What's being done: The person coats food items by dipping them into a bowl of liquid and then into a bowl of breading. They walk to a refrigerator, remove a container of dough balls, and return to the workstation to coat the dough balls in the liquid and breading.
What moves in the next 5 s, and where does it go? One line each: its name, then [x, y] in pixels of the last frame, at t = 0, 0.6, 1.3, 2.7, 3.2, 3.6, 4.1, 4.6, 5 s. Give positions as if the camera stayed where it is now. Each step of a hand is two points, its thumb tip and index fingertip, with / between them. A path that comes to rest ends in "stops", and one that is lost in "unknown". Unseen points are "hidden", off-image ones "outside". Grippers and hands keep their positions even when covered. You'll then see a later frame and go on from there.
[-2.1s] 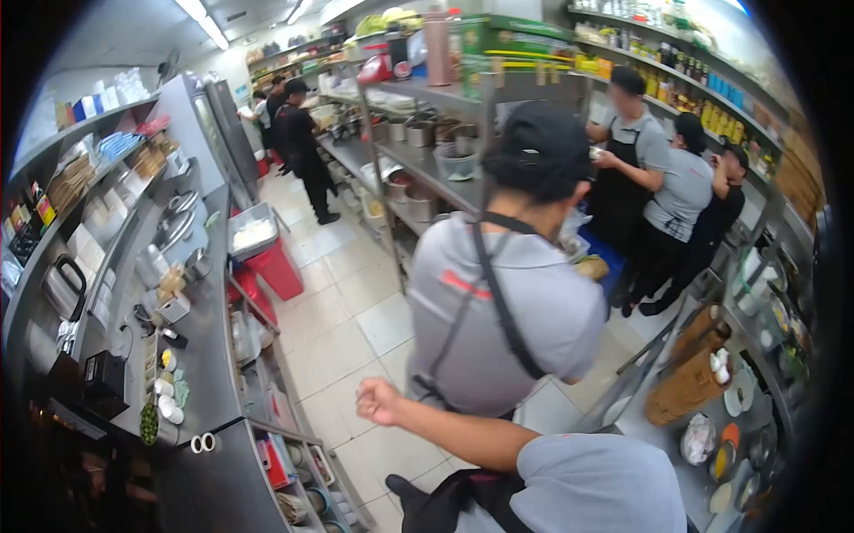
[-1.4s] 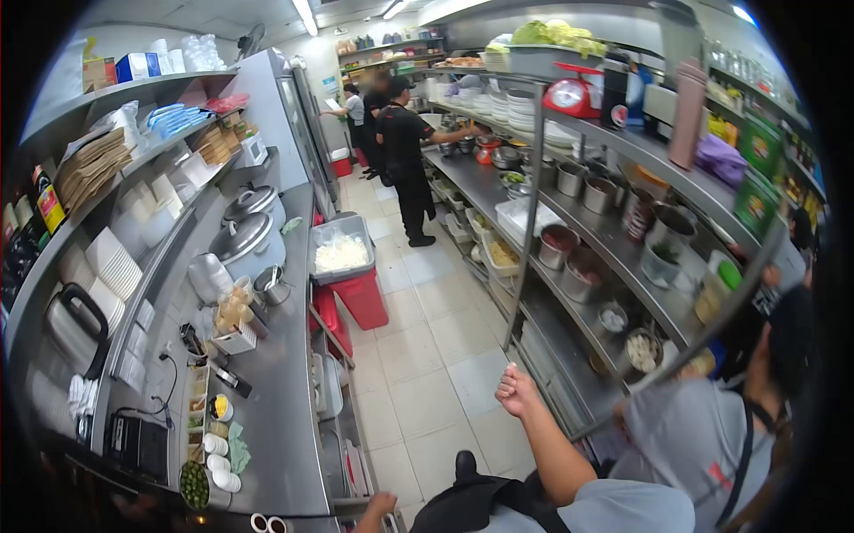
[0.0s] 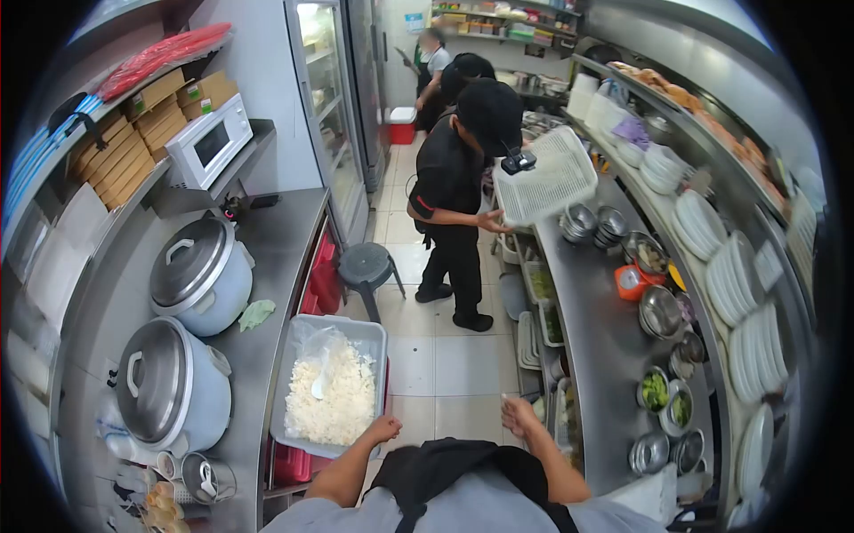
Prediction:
glass refrigerator door: [327, 104] [327, 104] [327, 104] [363, 73] [356, 41] stops
left hand: [400, 420]/[399, 424] [396, 259]/[395, 260] [358, 277]/[354, 278] [296, 173]/[298, 165] [299, 112]/[302, 109] [305, 54]/[306, 52] [273, 55]/[271, 53] stops
right hand: [503, 395]/[511, 405] [394, 260]/[397, 272] [355, 225]/[358, 228] [407, 111]/[400, 114] [373, 87]/[374, 88] [308, 44]/[308, 43] [283, 53]/[277, 43] stops

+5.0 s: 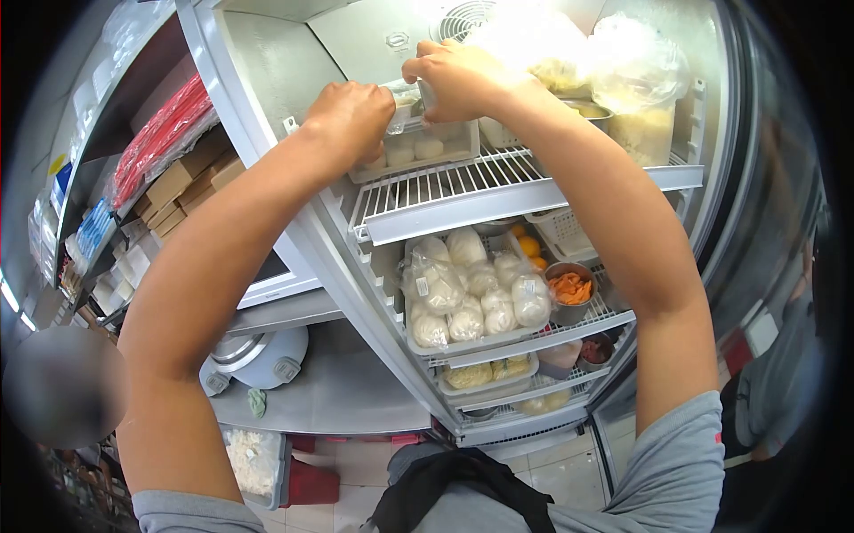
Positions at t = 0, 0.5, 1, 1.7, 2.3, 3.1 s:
shallow plastic tray of dough pieces: [398, 104] [409, 106] [369, 92] [385, 78] [389, 75] [382, 72]
left hand: [365, 135]/[365, 115] [370, 116]/[379, 106] [429, 134]/[418, 131] [434, 136]/[415, 110] [438, 144]/[419, 117] [442, 131]/[423, 138]
right hand: [433, 109]/[415, 73] [435, 96]/[429, 89] [427, 92]/[426, 82] [428, 105]/[439, 85] [437, 97]/[440, 81] [443, 89]/[438, 76]

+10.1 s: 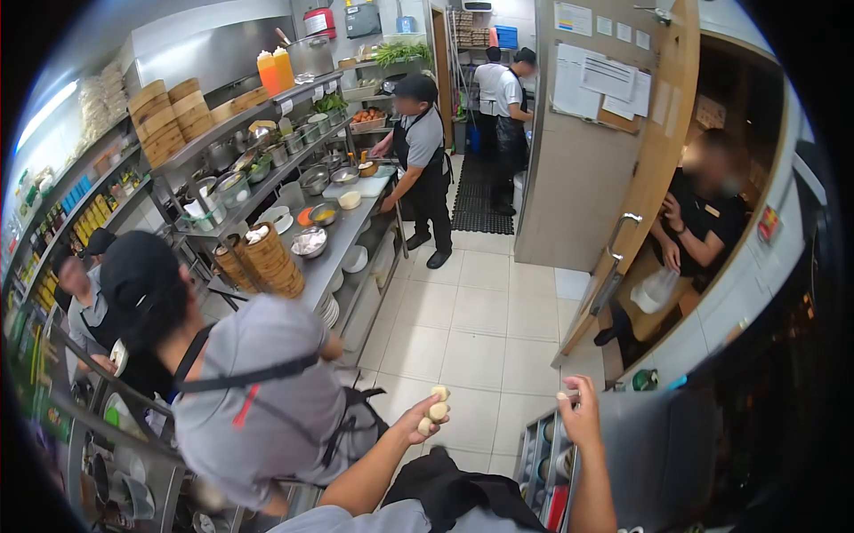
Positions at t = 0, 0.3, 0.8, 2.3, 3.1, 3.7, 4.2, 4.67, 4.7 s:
handful of dough balls: [435, 410] [437, 334] [415, 263] [341, 240] [340, 218] [320, 152] [336, 168] [320, 194] [316, 197]
small steel bowl: hidden hidden hidden hidden hidden [330, 162] [335, 174] [319, 202] [314, 205]
left hand: [436, 391]/[446, 394] [434, 317]/[440, 322] [414, 249]/[418, 256] [331, 234]/[338, 236] [331, 210]/[334, 214] [325, 150]/[322, 154] [326, 168]/[321, 169] [308, 197]/[304, 199] [304, 201]/[300, 204]
right hand: [562, 395]/[567, 380] [526, 313]/[527, 300] [498, 244]/[498, 240] [332, 165]/[331, 165] [330, 151]/[328, 149] [344, 155]/[343, 154] [348, 167]/[346, 166] [349, 161]/[349, 159] [351, 159]/[351, 157]

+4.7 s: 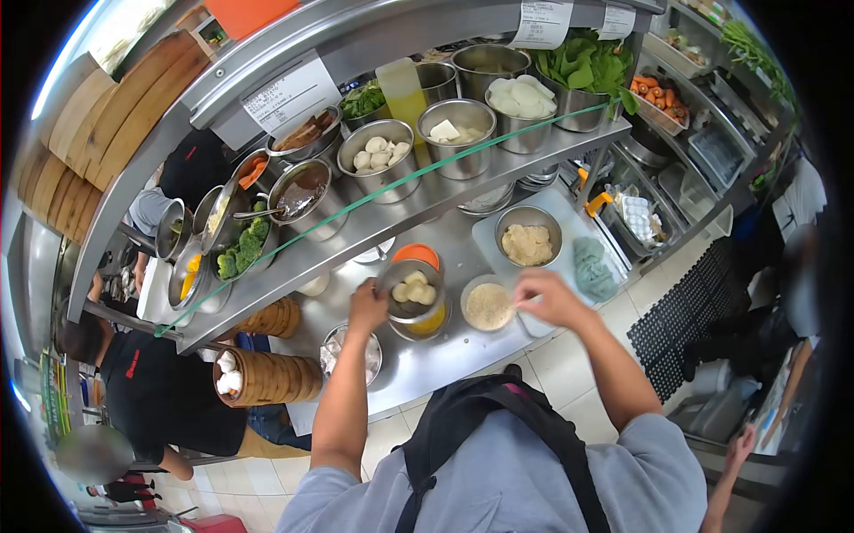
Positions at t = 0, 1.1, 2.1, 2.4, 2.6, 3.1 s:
handful of dough balls: [414, 289] [344, 275] stops
small steel bowl: [410, 290] [342, 276] stops
green wiping cloth: [592, 268] [588, 258] [423, 388] [436, 363] [450, 359] [474, 308]
round plastic tub of breading: [488, 304] [488, 304] [488, 304] [488, 304] [488, 304] [514, 303]
left hand: [381, 289]/[378, 281] [381, 321]/[381, 315] [424, 387]/[414, 373] [451, 363]/[433, 342] [465, 355]/[455, 333] [473, 320]/[470, 301]
right hand: [524, 300]/[528, 296] [582, 273]/[588, 254] [465, 386]/[458, 367] [510, 326]/[512, 328] [511, 305]/[514, 310] [538, 311]/[535, 309]

